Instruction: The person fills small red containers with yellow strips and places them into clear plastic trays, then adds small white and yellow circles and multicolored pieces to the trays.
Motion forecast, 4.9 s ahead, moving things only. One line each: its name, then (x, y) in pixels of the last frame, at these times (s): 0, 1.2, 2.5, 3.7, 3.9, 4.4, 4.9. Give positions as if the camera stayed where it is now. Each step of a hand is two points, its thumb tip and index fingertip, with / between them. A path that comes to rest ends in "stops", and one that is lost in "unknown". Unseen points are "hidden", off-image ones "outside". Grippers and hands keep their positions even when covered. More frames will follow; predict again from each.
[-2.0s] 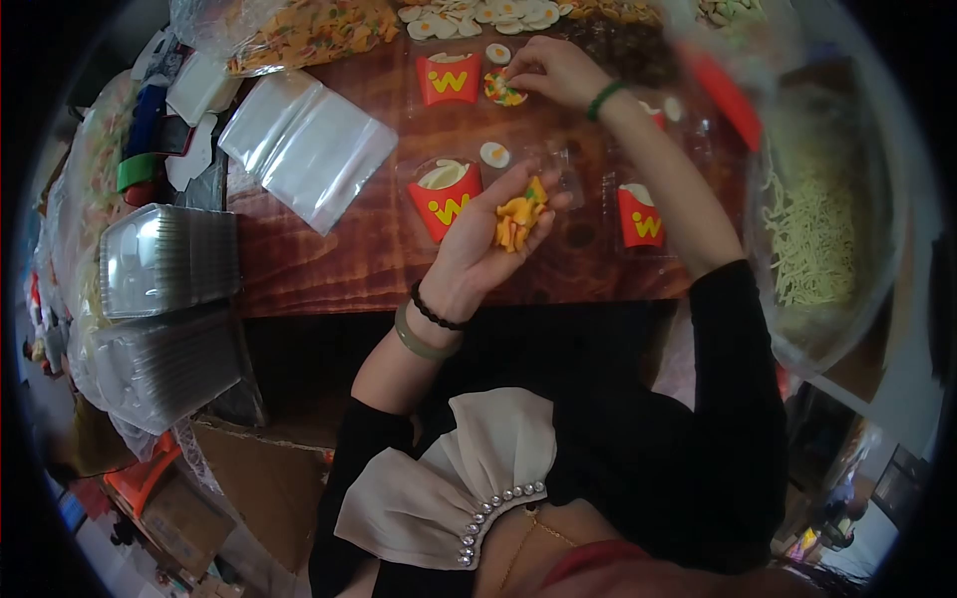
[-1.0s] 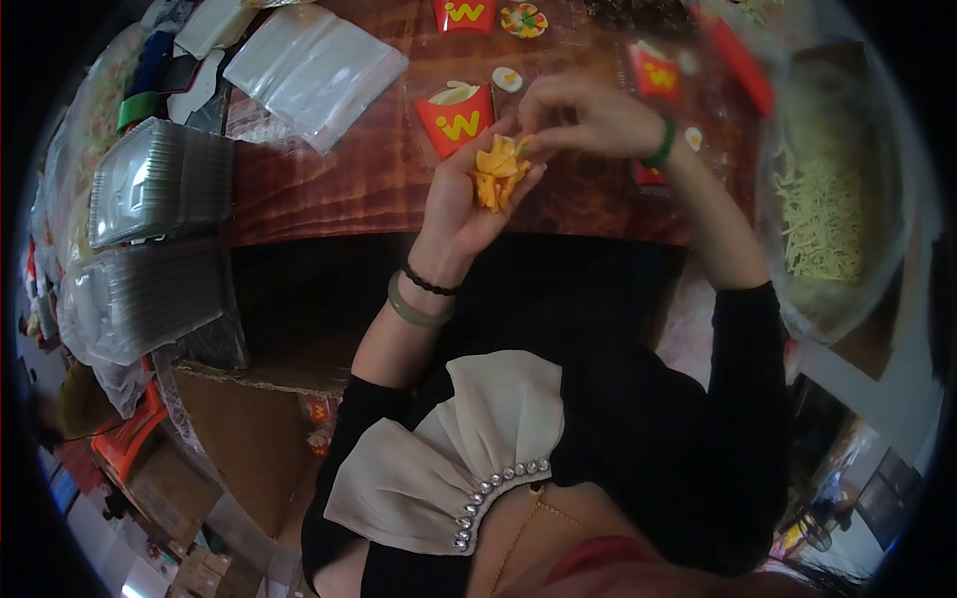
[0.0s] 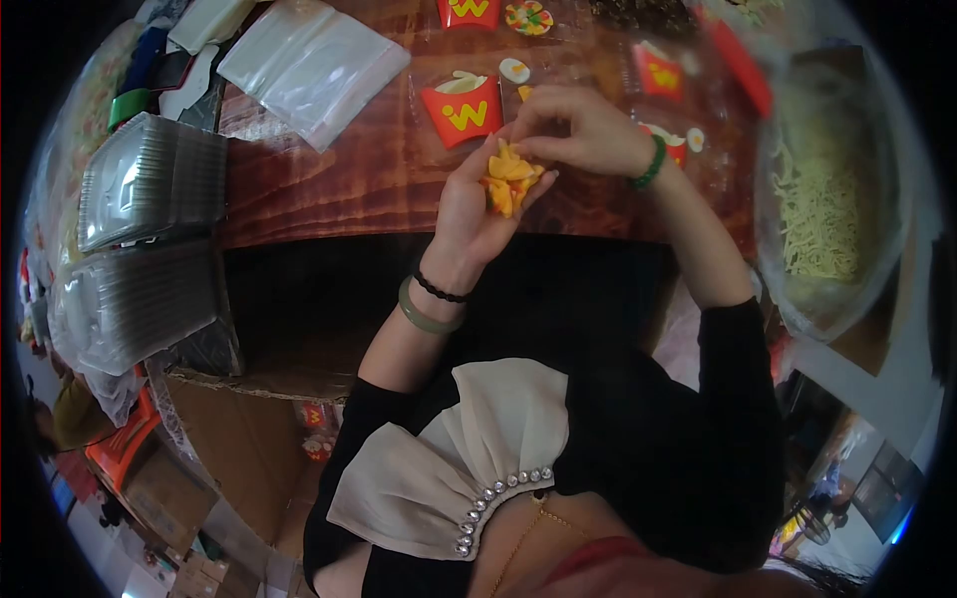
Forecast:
handful of yellow toy pizza slices: (510, 178) (508, 184) (510, 181) (483, 171) (488, 173) (490, 170) (508, 174)
left hand: (486, 138)/(518, 126) (501, 137)/(525, 134) (490, 136)/(520, 131) (465, 127)/(491, 118) (467, 129)/(501, 124) (478, 129)/(506, 120) (489, 129)/(520, 121)
right hand: (528, 146)/(525, 134) (521, 101)/(523, 100) (518, 141)/(513, 128) (517, 98)/(511, 86) (507, 125)/(501, 112) (547, 115)/(541, 103) (522, 136)/(520, 125)

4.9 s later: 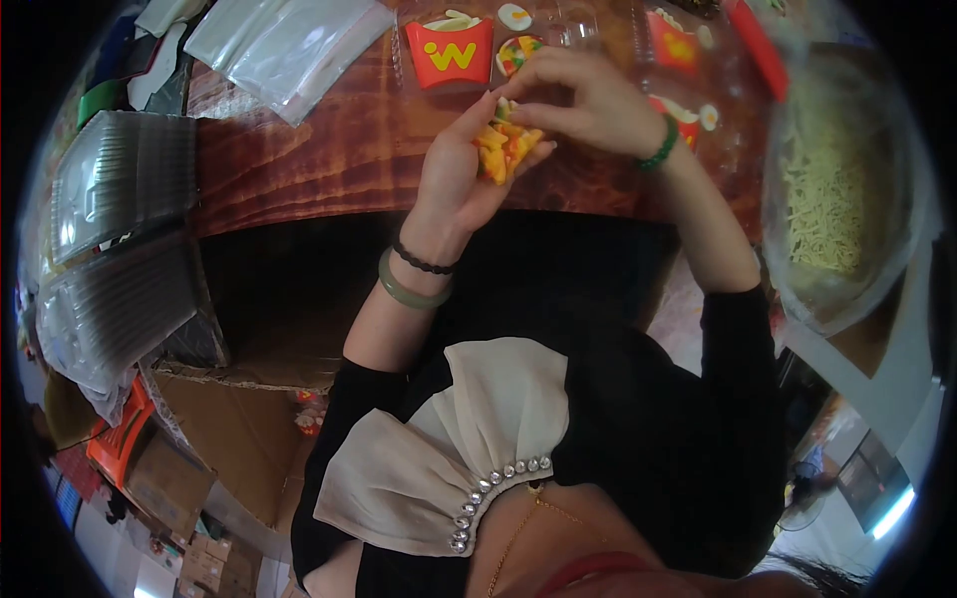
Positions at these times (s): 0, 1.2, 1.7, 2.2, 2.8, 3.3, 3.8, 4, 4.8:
handful of yellow toy pizza slices: (505, 147) (514, 142) (521, 137) (656, 131) (669, 80) (661, 69) (659, 61) (672, 69) (660, 60)
toy pizza slice: hidden hidden hidden (687, 109) (715, 64) (710, 61) (712, 56) (710, 56) (705, 58)
left hand: (485, 96)/(520, 87) (504, 89)/(543, 84) (500, 86)/(546, 79) (683, 100)/(689, 91) (689, 56)/(693, 57) (680, 45)/(683, 43) (679, 35)/(684, 44) (694, 39)/(694, 47) (676, 35)/(688, 45)
right hand: (523, 106)/(521, 93) (563, 52)/(561, 40) (567, 117)/(553, 99) (712, 121)/(703, 97) (732, 75)/(732, 65) (723, 68)/(724, 63) (725, 61)/(728, 54) (718, 68)/(716, 59) (723, 68)/(721, 60)

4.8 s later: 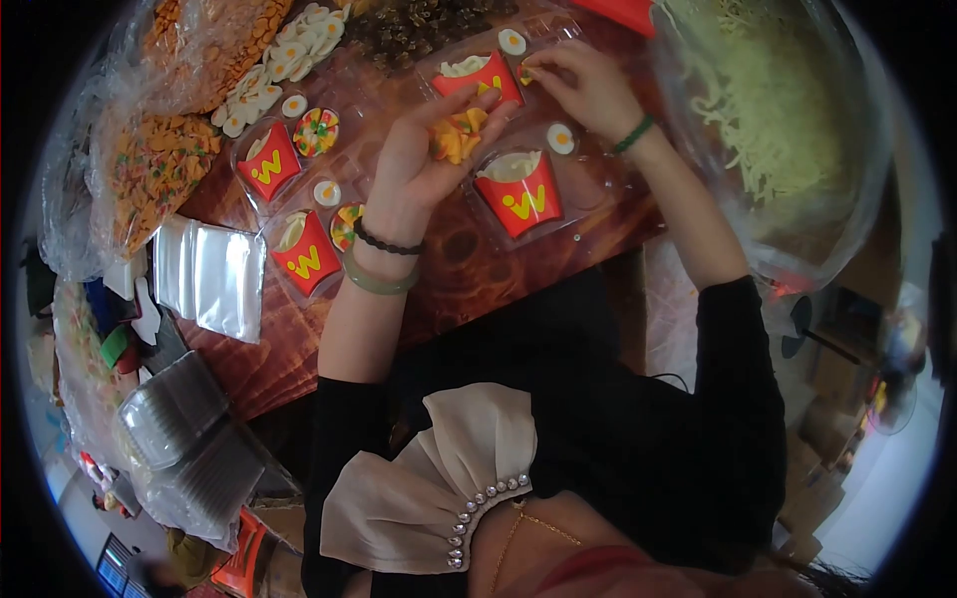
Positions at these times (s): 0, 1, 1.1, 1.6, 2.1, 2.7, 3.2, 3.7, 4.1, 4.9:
handful of yellow toy pizza slices: (458, 135) (498, 161) (479, 153) (446, 142) (460, 133) (484, 134) (510, 139) (558, 184) (617, 266) (632, 299)
toy pizza slice: hidden hidden hidden hidden hidden (555, 90) (548, 73) (608, 122) (656, 218) (674, 250)
left hand: (452, 96)/(480, 87) (517, 109)/(535, 110) (494, 107)/(515, 109) (439, 101)/(462, 97) (453, 89)/(482, 86) (484, 91)/(515, 87) (519, 82)/(538, 85) (583, 122)/(602, 127) (654, 220)/(660, 221) (665, 252)/(673, 246)
right hand: (539, 72)/(534, 64) (556, 82)/(546, 86) (560, 71)/(555, 70) (547, 86)/(542, 81) (544, 97)/(537, 85) (560, 77)/(555, 70) (562, 64)/(553, 56) (621, 147)/(607, 119) (683, 235)/(681, 218) (724, 338)/(734, 344)

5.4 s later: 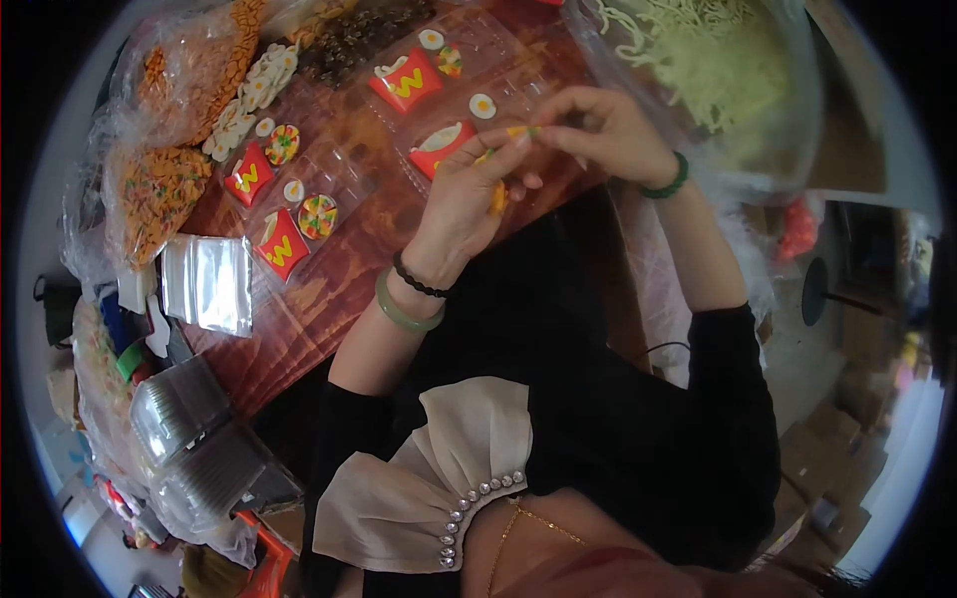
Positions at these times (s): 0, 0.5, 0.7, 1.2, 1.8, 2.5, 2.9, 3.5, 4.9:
handful of yellow toy pizza slices: (496, 191) (399, 144) (400, 132) (429, 110) (438, 133) (431, 114) (437, 112) (459, 147) (466, 171)
toy pizza slice: (520, 133) (464, 69) (461, 68) hidden hidden hidden hidden hidden hidden
toy pizza slice: hidden hidden hidden hidden hidden (434, 79) (446, 67) (489, 86) (466, 48)
left hand: (514, 136)/(528, 134) (379, 113)/(402, 100) (381, 100)/(404, 90) (408, 73)/(438, 64) (428, 82)/(449, 82) (422, 81)/(445, 69) (433, 68)/(458, 65) (470, 91)/(487, 86) (453, 135)/(480, 126)
right hand: (549, 136)/(538, 126) (475, 69)/(475, 63) (477, 69)/(469, 63) (436, 102)/(428, 91) (461, 72)/(458, 68) (483, 50)/(480, 44) (464, 65)/(457, 63) (630, 167)/(644, 167) (472, 44)/(470, 36)

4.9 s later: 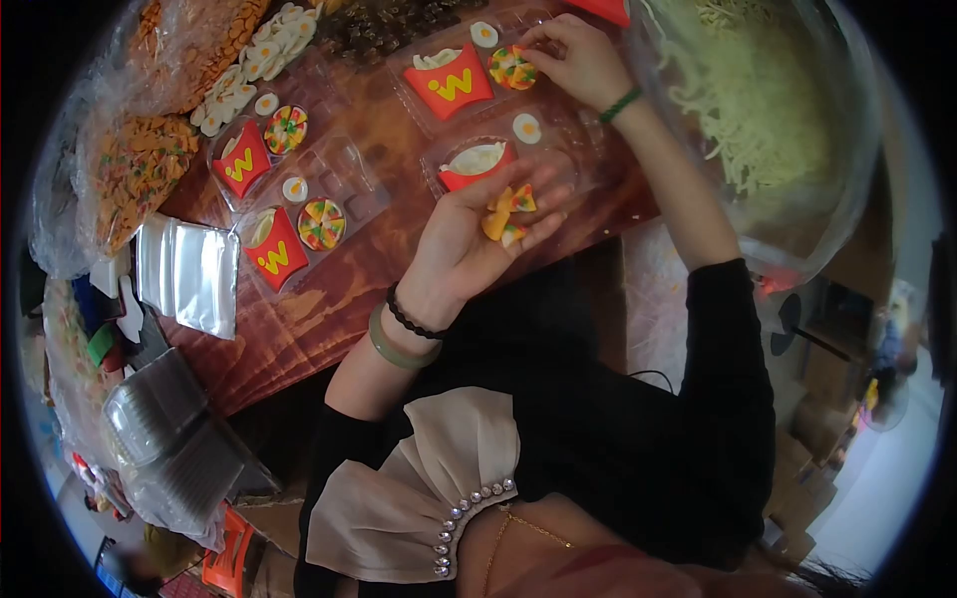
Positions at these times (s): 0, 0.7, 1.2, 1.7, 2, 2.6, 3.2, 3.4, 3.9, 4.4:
handful of yellow toy pizza slices: (508, 214) (508, 222) (502, 257) (502, 259) (506, 256) (514, 276) (506, 270) (504, 268) (506, 282) (509, 274)
toy pizza slice: (522, 57) (520, 67) (533, 84) (533, 84) (533, 84) hidden hidden hidden hidden hidden
toy pizza slice: (525, 197) (528, 206) (561, 197) (542, 171) (542, 179) stops
toy pizza slice: hidden hidden hidden hidden (512, 243) (544, 241) (535, 183) (534, 176) (535, 193) (535, 193)
toy pizza slice: hidden hidden hidden hidden hidden hidden hidden (501, 252) (552, 211) (537, 197)
left hand: (503, 170)/(532, 163) (483, 181)/(531, 166) (502, 219)/(529, 195) (500, 226)/(518, 197) (489, 219)/(524, 199) (519, 223)/(542, 209) (507, 226)/(532, 208) (503, 222)/(533, 208) (500, 228)/(545, 222) (498, 221)/(541, 213)
right hand: (529, 54)/(527, 42) (531, 85)/(531, 71) (565, 197)/(560, 188) (552, 179)/(554, 163) (543, 217)/(543, 205) (561, 248)/(561, 232) (556, 188)/(552, 175) (553, 183)/(545, 169) (567, 221)/(562, 209) (546, 219)/(547, 200)

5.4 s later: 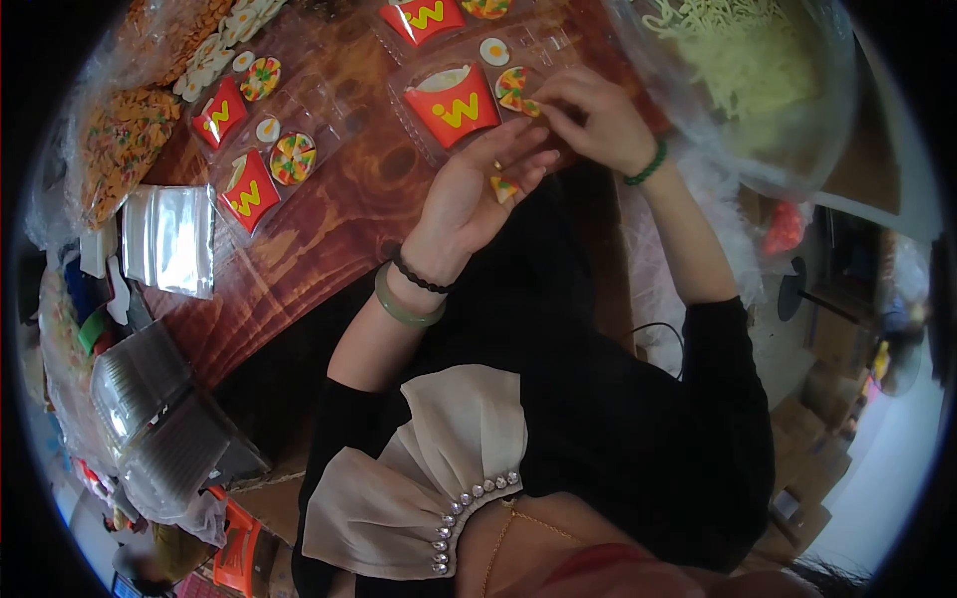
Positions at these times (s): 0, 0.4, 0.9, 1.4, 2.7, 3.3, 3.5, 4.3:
left hand: (504, 133)/(526, 121) (503, 133)/(526, 123) (502, 130)/(526, 122) (483, 110)/(529, 102) unknown
right hand: (554, 110)/(544, 96) (549, 94)/(541, 81) (538, 106)/(528, 95) (542, 163)/(527, 143) (545, 80)/(534, 54) (492, 69)/(479, 47) (486, 79)/(473, 60) outside

